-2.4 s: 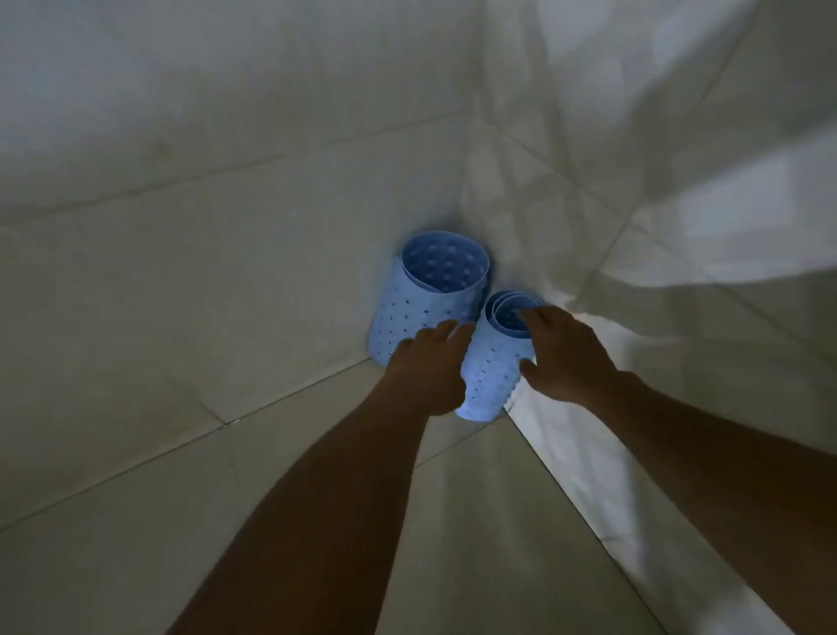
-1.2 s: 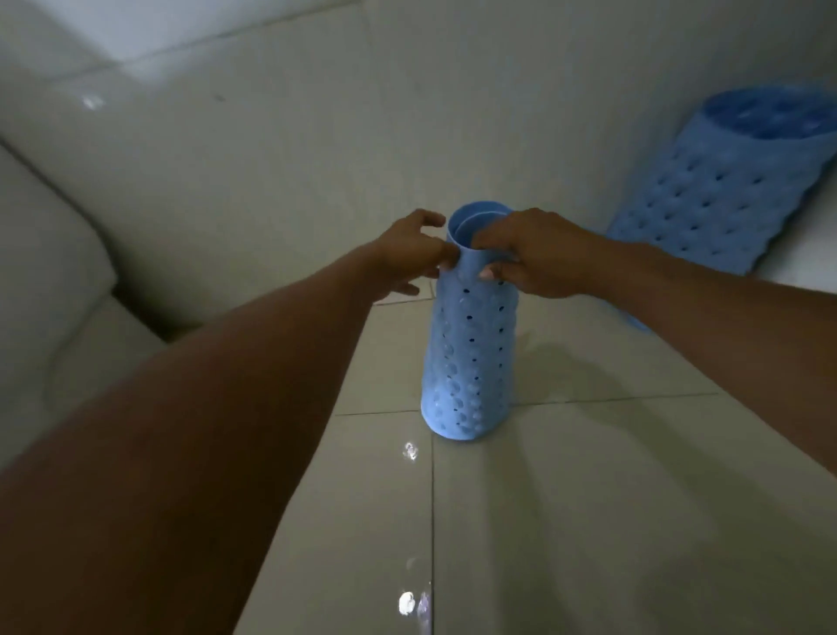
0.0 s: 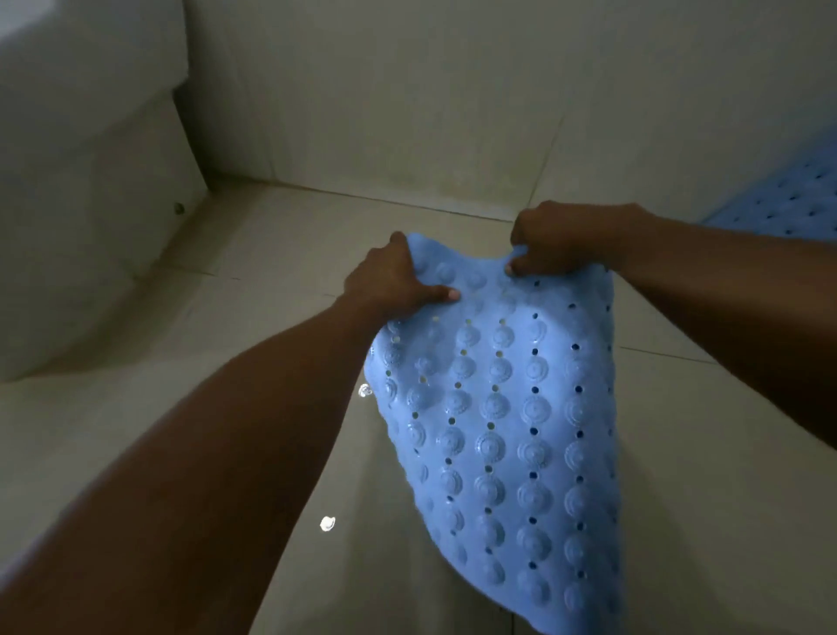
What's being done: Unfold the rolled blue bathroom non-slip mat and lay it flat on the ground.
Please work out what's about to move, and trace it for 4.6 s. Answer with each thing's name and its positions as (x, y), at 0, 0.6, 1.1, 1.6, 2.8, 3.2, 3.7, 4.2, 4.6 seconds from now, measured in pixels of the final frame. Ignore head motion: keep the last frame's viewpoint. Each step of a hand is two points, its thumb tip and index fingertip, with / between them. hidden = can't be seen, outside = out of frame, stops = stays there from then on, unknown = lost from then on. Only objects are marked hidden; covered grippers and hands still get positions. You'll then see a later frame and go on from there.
blue non-slip bath mat: (504, 412) (479, 439) (480, 439) (498, 450) (539, 438) (542, 437) stops
left hand: (462, 293)/(409, 253) (434, 364)/(413, 327) (450, 369)/(439, 332) (486, 417)/(464, 370) (479, 423)/(453, 358) (483, 415)/(459, 353) (502, 423)/(496, 369) (499, 418)/(494, 366) (503, 413)/(492, 366)
right hand: (508, 270)/(537, 261) (495, 314)/(519, 300) (516, 335)/(526, 353) (536, 365)/(558, 357) (595, 376)/(614, 370) (616, 376)/(619, 373) (651, 376)/(657, 381) (651, 391)/(737, 363) (653, 368)/(669, 391)

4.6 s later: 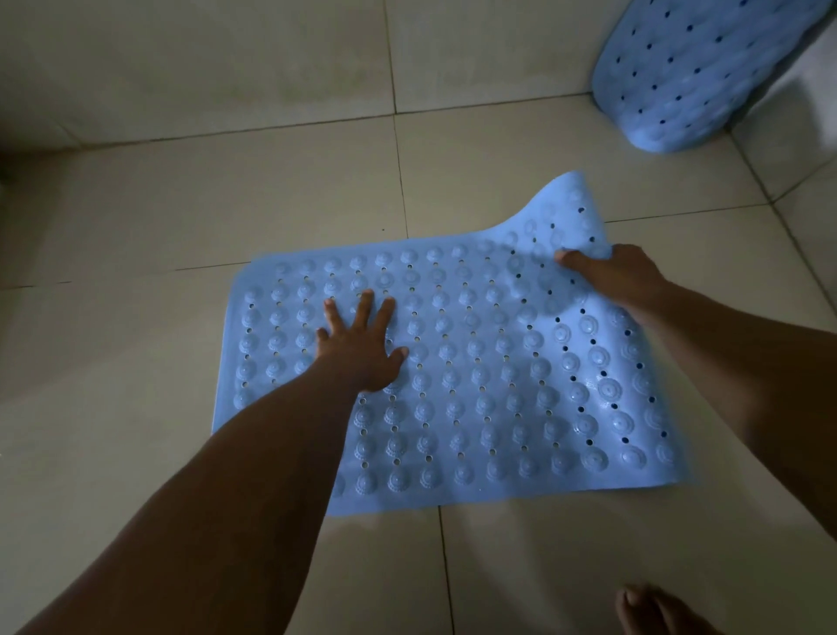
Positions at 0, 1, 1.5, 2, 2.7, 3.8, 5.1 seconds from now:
left hand: (408, 347)/(388, 297) (402, 341)/(385, 297) (404, 331)/(381, 290) (467, 321)/(442, 273) (505, 283)/(486, 245) (494, 288)/(473, 250) (324, 303)/(319, 266)
right hand: (552, 249)/(585, 268) (515, 312)/(546, 273) (510, 312)/(529, 280) (550, 318)/(568, 281) (539, 264)/(556, 246) (547, 267)/(559, 247) (349, 282)/(356, 263)

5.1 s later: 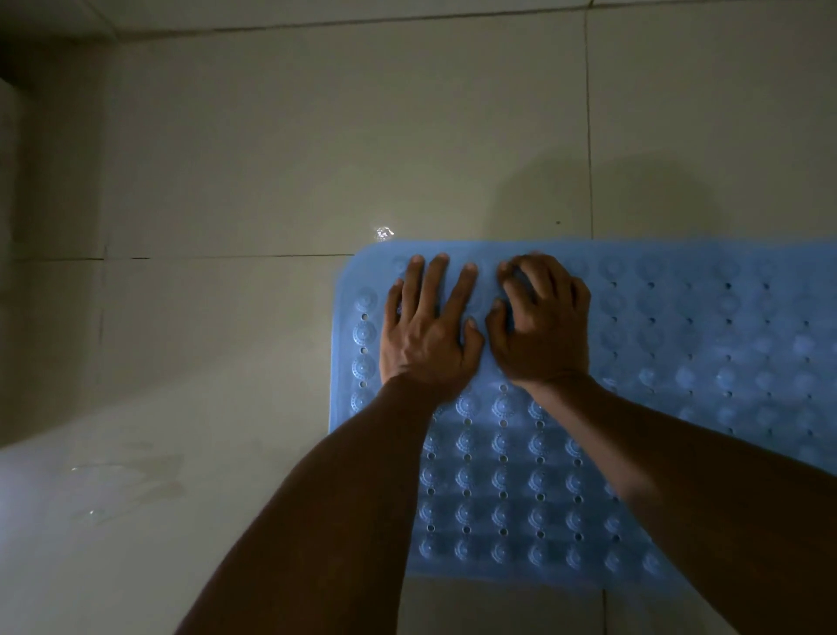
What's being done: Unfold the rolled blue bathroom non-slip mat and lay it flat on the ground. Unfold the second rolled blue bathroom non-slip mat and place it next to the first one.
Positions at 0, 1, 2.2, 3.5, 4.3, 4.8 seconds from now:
left hand: (468, 320)/(461, 266) (456, 494)/(435, 433) (683, 529)/(667, 446) (788, 508)/(795, 447) unknown
right hand: (506, 299)/(513, 268) (510, 477)/(514, 431) (802, 516)/(809, 460) outside unknown

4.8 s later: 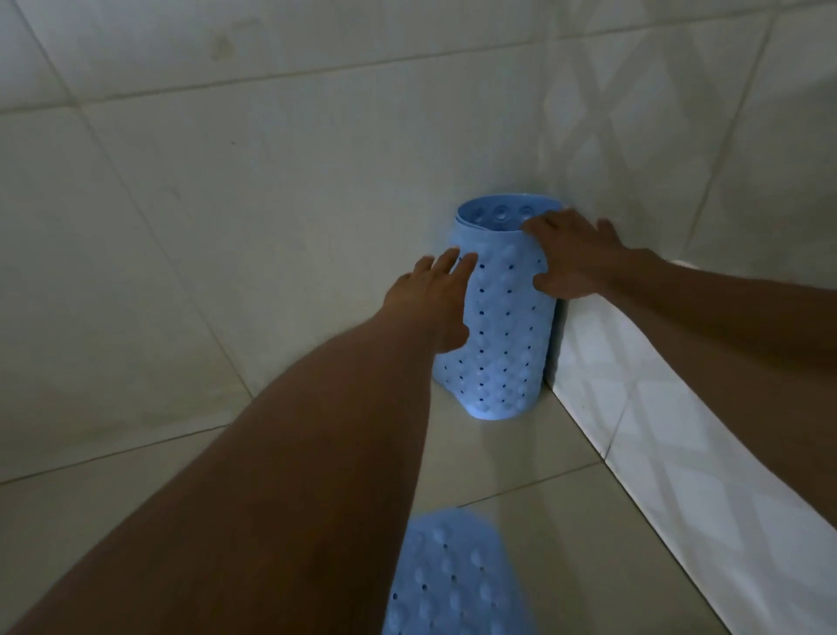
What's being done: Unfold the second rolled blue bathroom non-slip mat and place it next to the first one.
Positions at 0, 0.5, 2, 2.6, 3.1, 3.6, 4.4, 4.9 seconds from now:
blue non-slip bath mat: (500, 308) (500, 319) outside outside outside hidden outside outside
left hand: (459, 324)/(468, 245) (470, 301)/(479, 264) outside outside unknown
right hand: (533, 280)/(530, 222) (520, 302)/(530, 284) outside outside unknown

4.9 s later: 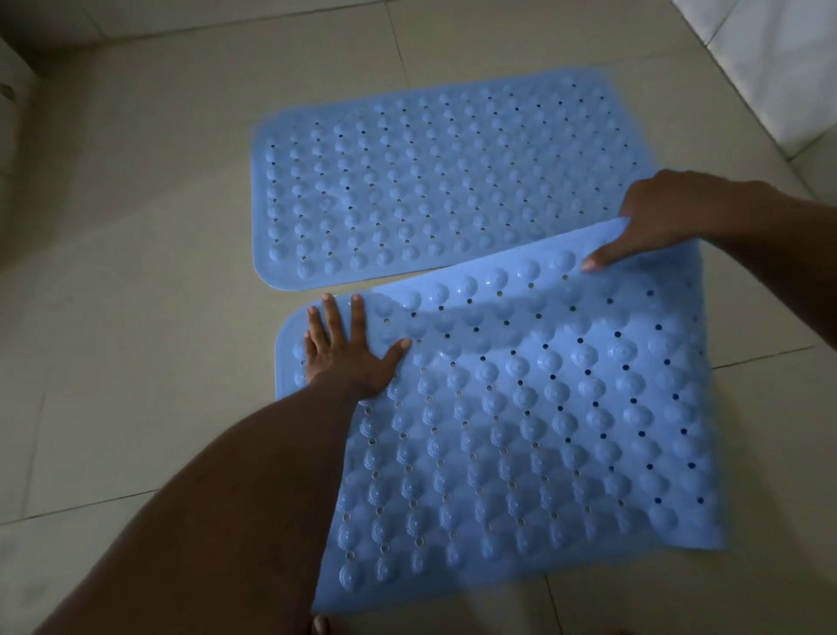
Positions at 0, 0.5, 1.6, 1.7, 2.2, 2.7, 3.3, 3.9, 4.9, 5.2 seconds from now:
blue non-slip bath mat: (510, 412) (510, 394) (510, 395) (510, 397) (518, 397) (526, 381) stops
left hand: (407, 338)/(354, 296) (403, 329)/(348, 291) (452, 393)/(411, 341) (453, 391)/(409, 339) (459, 390)/(411, 338) (374, 356)/(342, 317) (366, 347)/(316, 306) (366, 340)/(317, 300) (565, 295)/(551, 248) (569, 299)/(559, 260)
right hand: (573, 271)/(648, 247) (618, 234)/(670, 183) (666, 366)/(755, 362) (689, 375)/(793, 397) (729, 390)/outside (485, 346)/(489, 310) (440, 329)/(441, 291) (435, 320)/(443, 291) (613, 283)/(625, 258) (605, 284)/(621, 258)

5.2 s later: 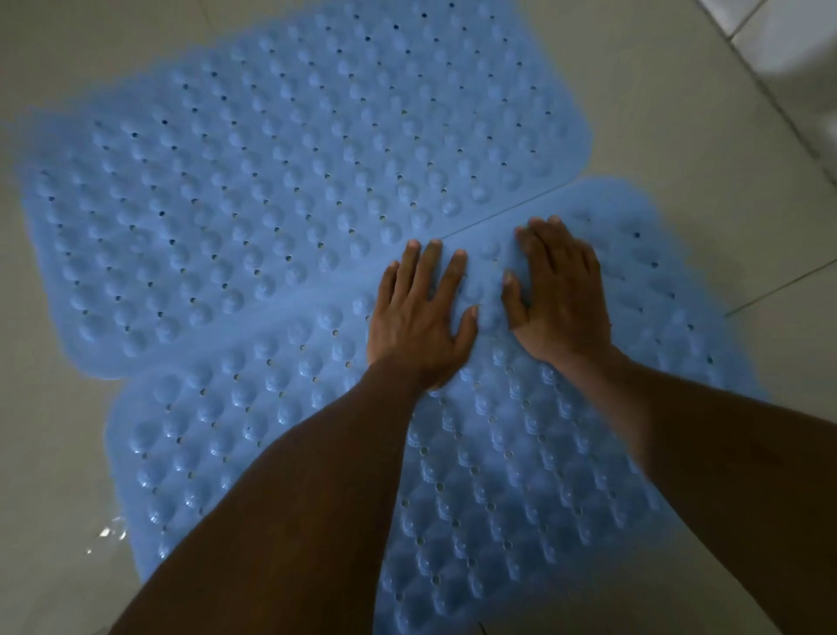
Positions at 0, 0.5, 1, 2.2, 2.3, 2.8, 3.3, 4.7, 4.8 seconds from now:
left hand: (473, 307)/(455, 253) (459, 310)/(452, 256) (478, 324)/(453, 268) (580, 509)/(582, 432) (585, 508)/(583, 429) (525, 519)/(520, 443) (276, 585)/(253, 523) (118, 532)/(73, 403) outside
right hand: (514, 274)/(530, 232) (515, 272)/(528, 229) (521, 303)/(538, 255) (623, 485)/(639, 421) (622, 486)/(632, 424) (609, 487)/(636, 417) (319, 552)/(310, 494) (189, 481)/(148, 360) outside

